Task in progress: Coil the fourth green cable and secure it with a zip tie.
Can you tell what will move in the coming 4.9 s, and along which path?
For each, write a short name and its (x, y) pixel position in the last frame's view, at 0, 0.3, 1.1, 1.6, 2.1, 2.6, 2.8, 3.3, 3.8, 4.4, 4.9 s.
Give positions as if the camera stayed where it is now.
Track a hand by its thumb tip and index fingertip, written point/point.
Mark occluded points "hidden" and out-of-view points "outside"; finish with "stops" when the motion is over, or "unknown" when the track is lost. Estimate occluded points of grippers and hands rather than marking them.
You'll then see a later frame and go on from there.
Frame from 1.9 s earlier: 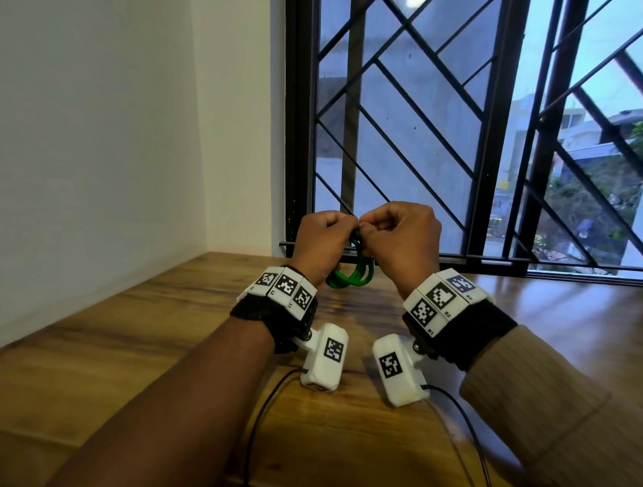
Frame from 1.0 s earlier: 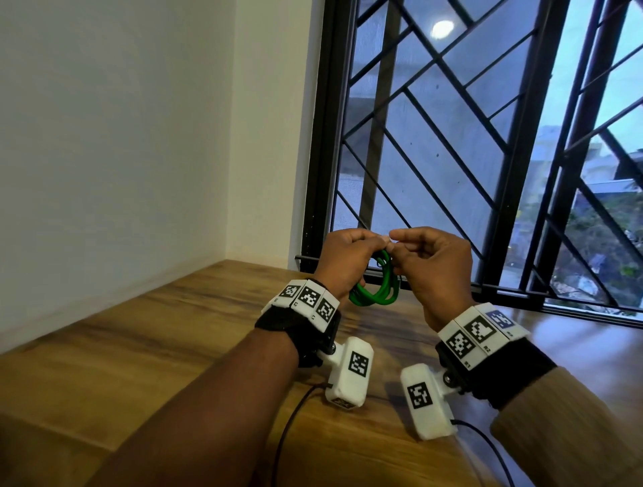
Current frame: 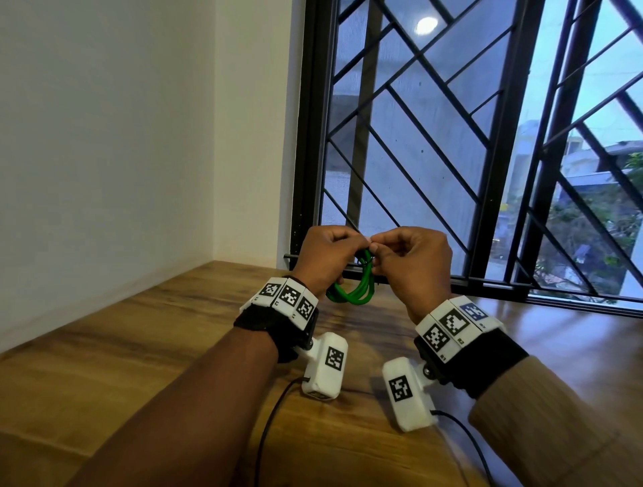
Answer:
coiled green cable with zip tie: (352, 279) (353, 279) (354, 281) (356, 279) (354, 277) (358, 277) (358, 279) (354, 278) (354, 276) (360, 270) (362, 271)

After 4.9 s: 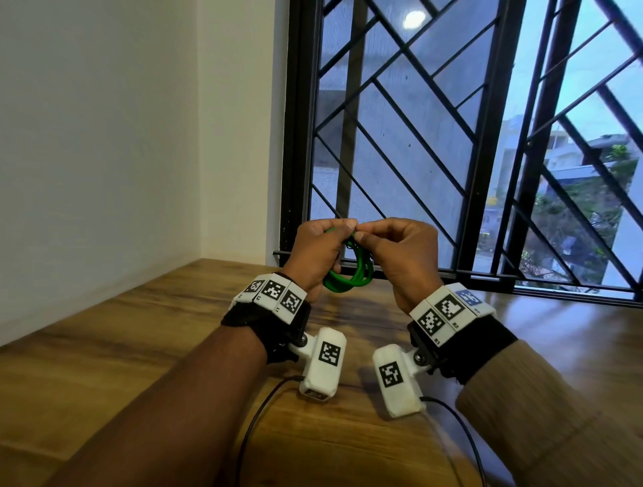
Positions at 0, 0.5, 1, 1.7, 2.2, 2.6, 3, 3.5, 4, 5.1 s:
coiled green cable with zip tie: (349, 265) (348, 264) (348, 264) (349, 265) (343, 267) (340, 275) (338, 273) (342, 280) (348, 273) (359, 267)
left hand: (349, 221)/(355, 229) (349, 222)/(353, 226) (350, 222)/(355, 226) (351, 224)/(355, 227) (352, 227)/(355, 232) (349, 237)/(357, 241) (347, 234)/(351, 242) (364, 249)/(357, 248) (371, 242)/(363, 231) (370, 253)/(369, 235)
right hand: (360, 234)/(360, 229) (360, 231)/(361, 226) (360, 230)/(362, 226) (361, 230)/(363, 225) (356, 233)/(360, 220) (356, 246)/(356, 232) (355, 243)/(358, 238) (364, 239)/(368, 238) (372, 235)/(374, 235) (376, 234)/(368, 232)

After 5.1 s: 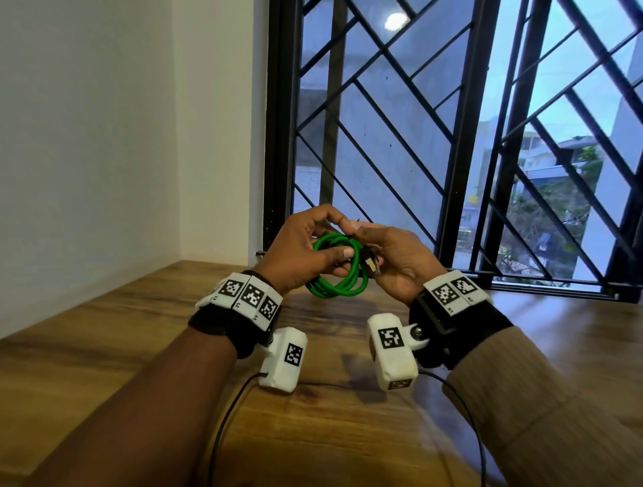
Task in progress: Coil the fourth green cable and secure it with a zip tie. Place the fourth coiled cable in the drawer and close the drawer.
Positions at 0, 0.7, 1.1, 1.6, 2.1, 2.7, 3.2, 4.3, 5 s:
coiled green cable with zip tie: (338, 266) (335, 269) (335, 268) (404, 238) outside hidden hidden outside outside
left hand: (349, 252)/(347, 234) (371, 261)/(352, 235) (364, 249)/(348, 235) (462, 204)/(431, 190) unknown
right hand: (354, 233)/(347, 231) (349, 229)/(349, 230) (348, 228)/(349, 228) (462, 198)/(452, 206) unknown

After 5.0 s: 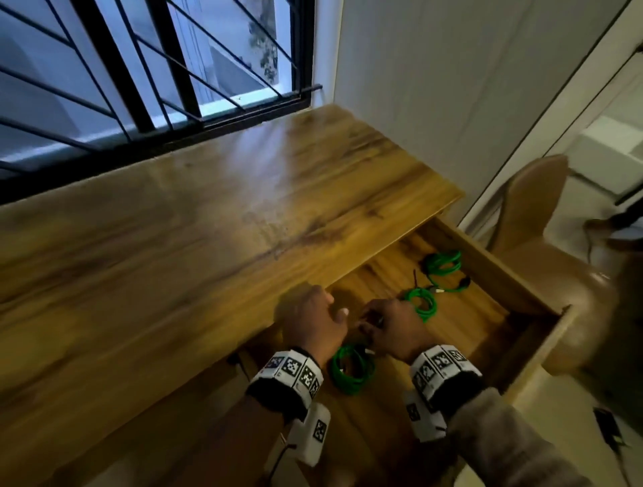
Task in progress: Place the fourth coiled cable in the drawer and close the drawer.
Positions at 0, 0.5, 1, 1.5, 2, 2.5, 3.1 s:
wooden desk drawer: (407, 351) (407, 351) (392, 352) (384, 336) (363, 307) (349, 294) (343, 284)
left hand: (347, 308)/(333, 302) (421, 341)/(407, 334) (503, 450)/(476, 415) (461, 409)/(449, 387) (400, 336)/(369, 289) (360, 301)/(335, 265) (346, 272)/(335, 265)
right hand: (361, 326)/(362, 322) (438, 333)/(434, 331) (512, 427)/(491, 397) (471, 375)/(461, 369) (418, 320)/(391, 262) (383, 282)/(358, 244) (373, 274)/(365, 254)

